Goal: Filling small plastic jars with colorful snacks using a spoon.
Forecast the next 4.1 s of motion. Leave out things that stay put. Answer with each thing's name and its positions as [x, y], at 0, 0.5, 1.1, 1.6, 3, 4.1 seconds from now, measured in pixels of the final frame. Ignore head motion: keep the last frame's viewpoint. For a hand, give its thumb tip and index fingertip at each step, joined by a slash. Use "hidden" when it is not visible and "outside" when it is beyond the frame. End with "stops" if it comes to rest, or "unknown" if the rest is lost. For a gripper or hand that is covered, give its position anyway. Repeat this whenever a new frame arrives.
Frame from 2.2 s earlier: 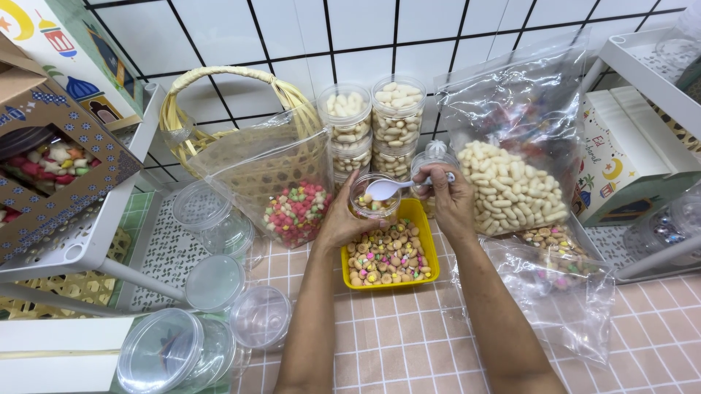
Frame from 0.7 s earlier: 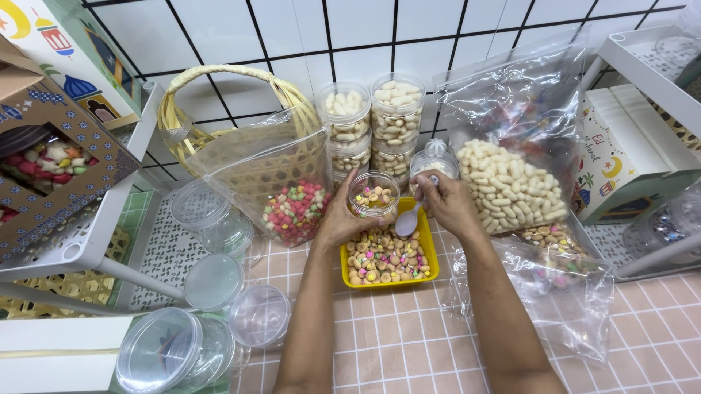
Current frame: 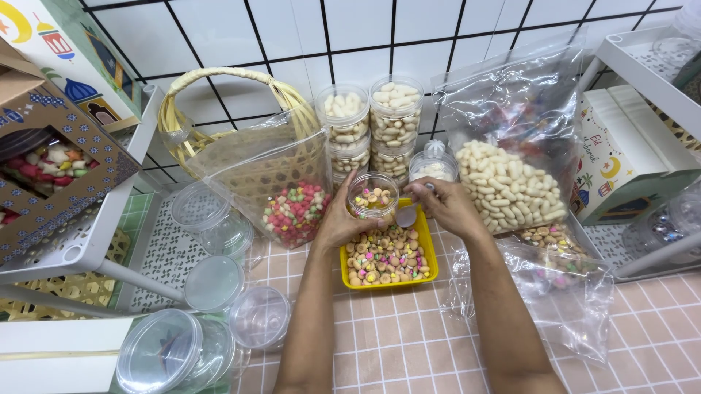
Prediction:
white plastic spoon: [413, 208] [409, 217] [415, 219] [417, 221] [412, 204] [439, 208]
right hand: [417, 187]/[410, 191] [415, 184]/[407, 197] [426, 178]/[418, 192] [420, 183]/[415, 196] [456, 160]/[443, 168] [470, 157]/[454, 174]

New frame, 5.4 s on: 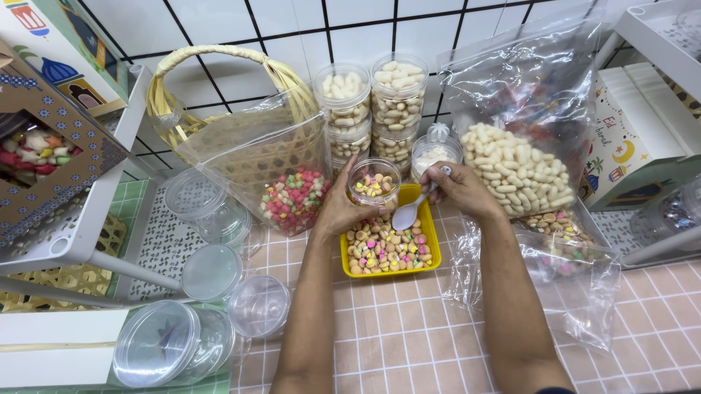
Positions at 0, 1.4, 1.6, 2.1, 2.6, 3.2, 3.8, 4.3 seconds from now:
white plastic spoon: [416, 204] [408, 211] [413, 206] [415, 205] [414, 207] [415, 176] [405, 173] [429, 191]
right hand: [431, 169]/[423, 182] [396, 197]/[392, 206] [421, 173]/[413, 184] [425, 167]/[416, 179] [438, 159]/[428, 169] [468, 143]/[452, 149] [441, 156]/[425, 158] [442, 157]/[433, 169]

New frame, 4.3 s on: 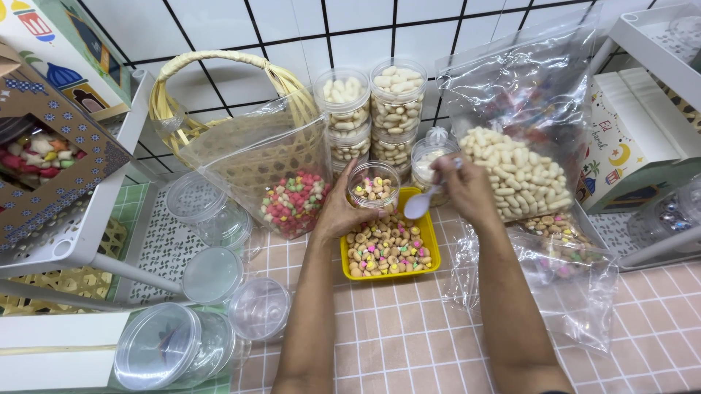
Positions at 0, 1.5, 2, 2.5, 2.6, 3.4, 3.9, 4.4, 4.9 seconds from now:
white plastic spoon: [428, 194] [410, 210] [415, 209] [410, 175] [405, 175] [418, 169] [405, 238] [423, 208] [415, 202]
right hand: [441, 160]/[432, 172] [422, 172]/[414, 184] [439, 160]/[428, 170] [464, 146]/[447, 152] [453, 150]/[436, 157] [479, 143]/[457, 151] [420, 205]/[410, 211] [438, 186]/[426, 189] [429, 179]/[418, 186]

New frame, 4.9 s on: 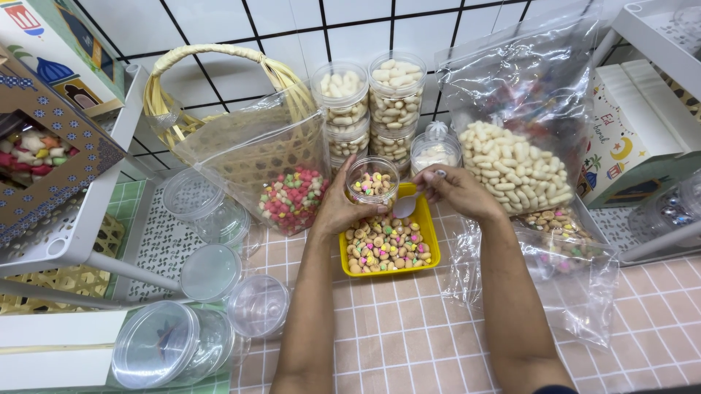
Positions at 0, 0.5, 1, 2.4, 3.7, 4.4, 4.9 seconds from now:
white plastic spoon: [414, 197] [410, 198] [414, 194] [412, 207] [404, 160] [427, 167] [418, 193]
right hand: [428, 174]/[417, 181] [429, 168]/[418, 174] [433, 163]/[423, 169] [430, 165]/[421, 174] [440, 152]/[424, 153] [494, 142]/[470, 140] [427, 169]/[419, 173]

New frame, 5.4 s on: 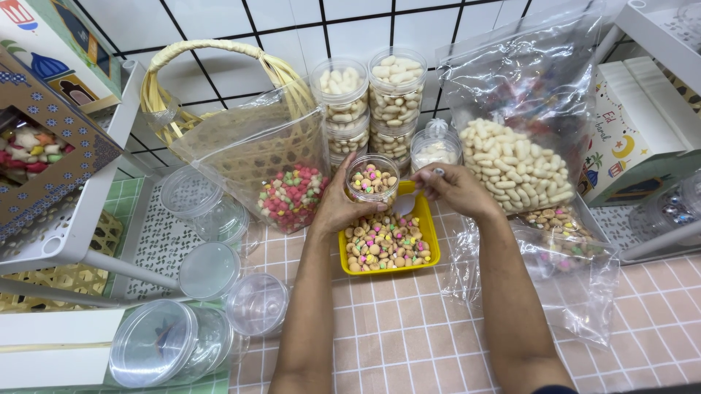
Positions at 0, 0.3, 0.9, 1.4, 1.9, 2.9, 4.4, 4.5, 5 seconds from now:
white plastic spoon: [414, 196] [411, 202] [409, 204] [410, 206] [410, 205] [412, 203] [405, 170] [409, 167] [422, 163]
right hand: [425, 173]/[415, 180] [425, 167]/[417, 176] [422, 168]/[413, 177] [422, 171]/[416, 180] [420, 170]/[413, 173] [428, 166]/[421, 171] [446, 149]/[433, 151] [452, 148]/[437, 149] [479, 140]/[458, 143]

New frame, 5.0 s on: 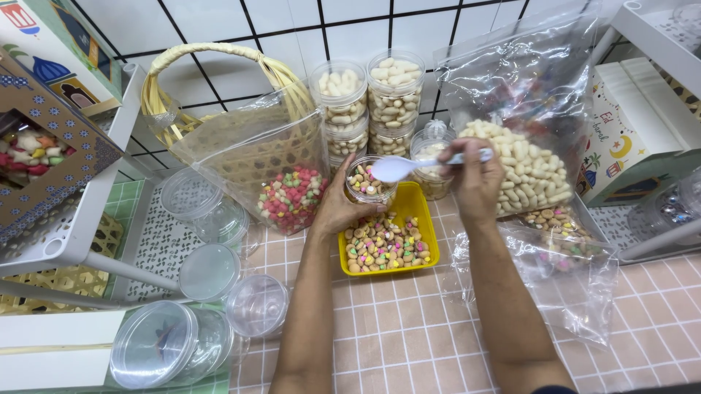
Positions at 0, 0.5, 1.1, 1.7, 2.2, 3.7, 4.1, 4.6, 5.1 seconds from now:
white plastic spoon: [421, 164] [418, 189] [414, 200] [408, 204] [412, 203] [406, 208] [411, 206] [410, 162] [405, 166]
right hand: [477, 141]/[456, 144] [430, 169]/[423, 173] [428, 166]/[419, 174] [422, 169]/[415, 177] [426, 172]/[418, 178] [422, 172]/[414, 178] [434, 164]/[426, 167] [456, 143]/[441, 143] [429, 161]/[416, 160]

